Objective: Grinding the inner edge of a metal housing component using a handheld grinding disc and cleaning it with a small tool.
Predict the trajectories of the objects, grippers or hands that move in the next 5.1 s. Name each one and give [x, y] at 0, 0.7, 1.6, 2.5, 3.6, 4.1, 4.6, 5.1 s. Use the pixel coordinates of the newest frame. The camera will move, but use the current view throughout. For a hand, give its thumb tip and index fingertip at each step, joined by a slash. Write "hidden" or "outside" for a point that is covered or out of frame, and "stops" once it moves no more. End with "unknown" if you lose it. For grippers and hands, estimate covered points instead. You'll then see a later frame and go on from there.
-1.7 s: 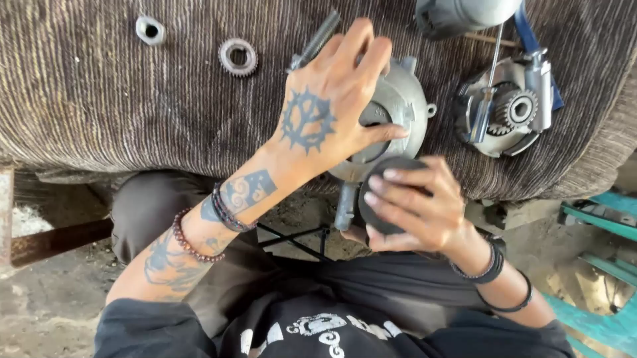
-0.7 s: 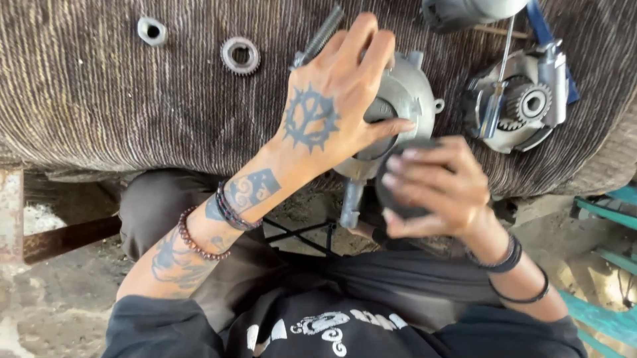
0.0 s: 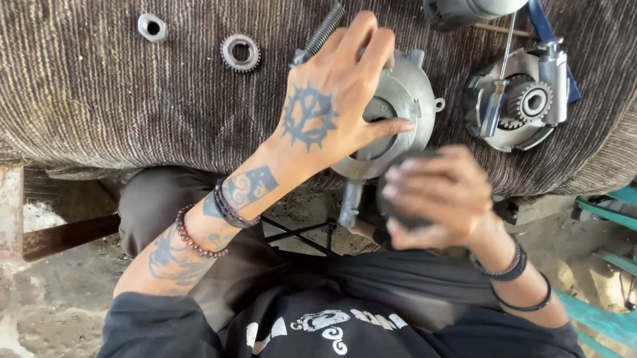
dark round grinding disc: [416, 190] [522, 184] [474, 194] [421, 175] [418, 186] [412, 191] [418, 190] [416, 198]
thin metal ring plate with tabs: [370, 113] [410, 133] [418, 143] [380, 112] stops
left hand: [435, 131]/[378, 63] [476, 127]/[435, 90] [527, 187]/[484, 170] [430, 121]/[407, 62] [442, 120]/[402, 63] [433, 122]/[409, 57] [436, 126]/[408, 65] [433, 120]/[412, 18]
right hand: [385, 217]/[388, 195] [610, 168]/[510, 145] [557, 183]/[458, 165] [391, 208]/[394, 173] [380, 213]/[390, 184] [377, 221]/[384, 193] [384, 215]/[390, 192] [382, 220]/[388, 202]

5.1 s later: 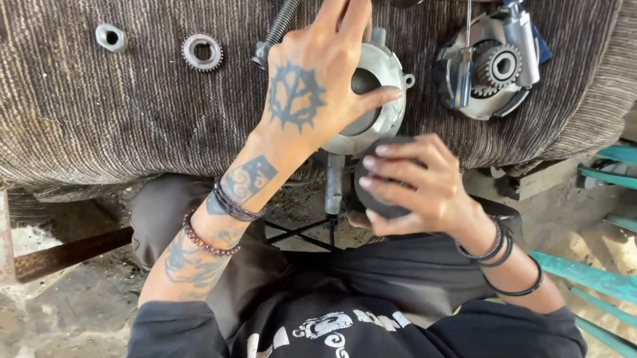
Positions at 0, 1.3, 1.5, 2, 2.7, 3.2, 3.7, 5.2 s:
dark round grinding disc: [394, 177] [404, 157] [417, 146] [408, 154] [409, 148] [397, 164] [390, 176] [448, 185]
left hand: [403, 99]/outside [398, 116]/[374, 41] [400, 112]/[379, 38] [397, 120]/[375, 45] [417, 120]/[380, 34] [393, 121]/[375, 43] [407, 126]/[365, 56] [405, 55]/[361, 64]
right hand: [364, 204]/[367, 184] [370, 187]/[375, 165] [380, 168]/[389, 151] [372, 187]/[378, 162] [374, 176]/[383, 157] [365, 194]/[367, 173] [356, 204]/[362, 183] [415, 230]/[425, 194]

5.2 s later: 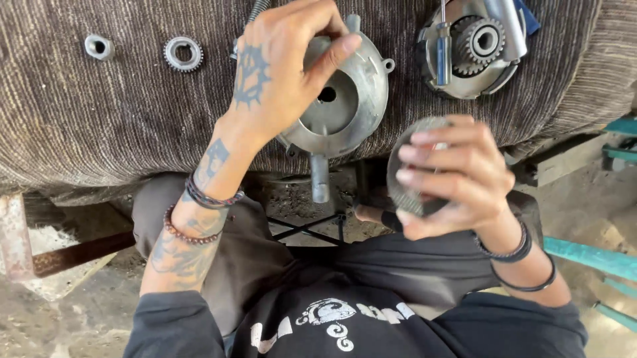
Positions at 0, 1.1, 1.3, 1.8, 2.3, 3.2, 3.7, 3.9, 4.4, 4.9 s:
dark round grinding disc: [427, 166] [421, 166] [409, 164] [383, 142] [384, 142] [392, 129] [380, 139] [385, 135] [382, 152] [365, 170]
left hand: [365, 36]/[331, 51] [351, 35]/[312, 45] [370, 54]/[318, 45] [367, 57]/[317, 42] [366, 65]/[320, 31] [369, 62]/[325, 38] [370, 62]/[322, 40] [370, 66]/[322, 40] [376, 65]/[323, 36] [367, 67]/[315, 45]
right hand: [397, 213]/[404, 176] [385, 193]/[392, 170] [373, 190]/[380, 169] [353, 172]/[362, 135] [352, 179]/[361, 144] [358, 161]/[372, 129] [346, 180]/[351, 143] [351, 170]/[361, 136] [352, 189]/[356, 157] [337, 207]/[342, 178]

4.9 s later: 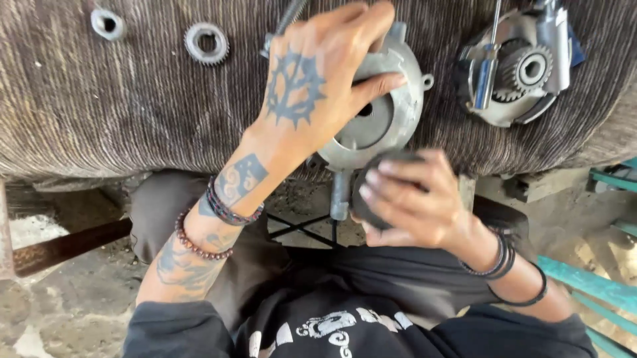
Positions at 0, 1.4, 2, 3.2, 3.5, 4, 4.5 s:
dark round grinding disc: [393, 190] [405, 176] [420, 157] [422, 165] [406, 183] [403, 184] [410, 179]
left hand: [413, 82]/[364, 54] [429, 78]/[372, 43] [429, 74]/[372, 46] [427, 72]/[366, 55] [423, 72]/[376, 39] [423, 72]/[364, 51] [428, 81]/[365, 54]
right hand: [359, 226]/[368, 195] [372, 207]/[375, 180] [381, 191]/[394, 156] [382, 203]/[393, 166] [370, 208]/[382, 184] [369, 209]/[378, 184] [377, 206]/[384, 180]

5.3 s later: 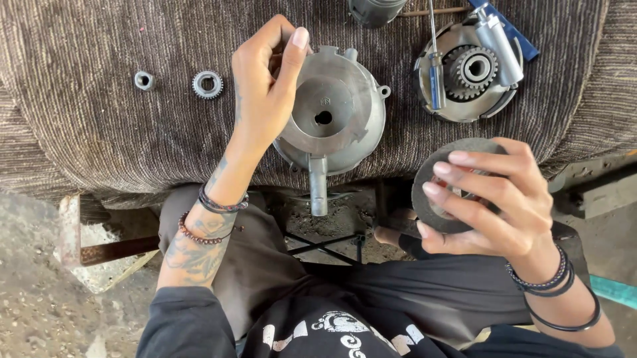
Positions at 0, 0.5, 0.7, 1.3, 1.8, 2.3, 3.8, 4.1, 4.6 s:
dark round grinding disc: [461, 186] [441, 197] [444, 193] [425, 189] [399, 190] [386, 177] [377, 166] [381, 158] [376, 174]
thin metal ring plate with tabs: [320, 103] [321, 107] [321, 107] [321, 107] [315, 110] [338, 110] stops
left hand: [301, 30]/[302, 64] [258, 13]/[300, 65] [291, 33]/[294, 74] [309, 52]/[293, 70] [338, 92]/[307, 68] [358, 87]/[339, 63] [351, 90]/[325, 67] stops
right hand: [415, 221]/[433, 193] [399, 229]/[408, 200] [404, 220]/[413, 195] [394, 212]/[399, 191] [375, 214]/[376, 193] [362, 199]/[364, 170] [356, 202]/[357, 172] [355, 192]/[362, 164] [350, 207]/[353, 179]

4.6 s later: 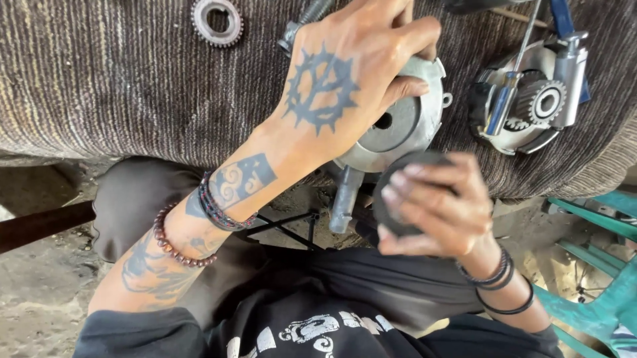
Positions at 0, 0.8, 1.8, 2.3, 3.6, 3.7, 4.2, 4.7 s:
dark round grinding disc: [417, 196] [443, 172] [422, 190] [418, 191] [449, 166] [414, 192] [420, 191] [427, 189]
thin metal ring plate with tabs: [386, 113] [390, 112] [391, 111] [392, 109] [397, 107] [392, 108] [395, 108] [398, 101]
left hand: [427, 92]/[414, 59] [425, 82]/[415, 49] [436, 83]/[416, 47] [434, 77]/[416, 48] [435, 62]/[414, 47] [427, 67]/[415, 43] [430, 66]/[418, 40] [439, 52]/[417, 36]
right hand: [376, 225]/[388, 195] [398, 198]/[417, 167] [381, 216]/[395, 188] [380, 217]/[391, 189] [401, 191]/[424, 161] [373, 219]/[387, 189] [379, 217]/[393, 186] [383, 211]/[396, 182]

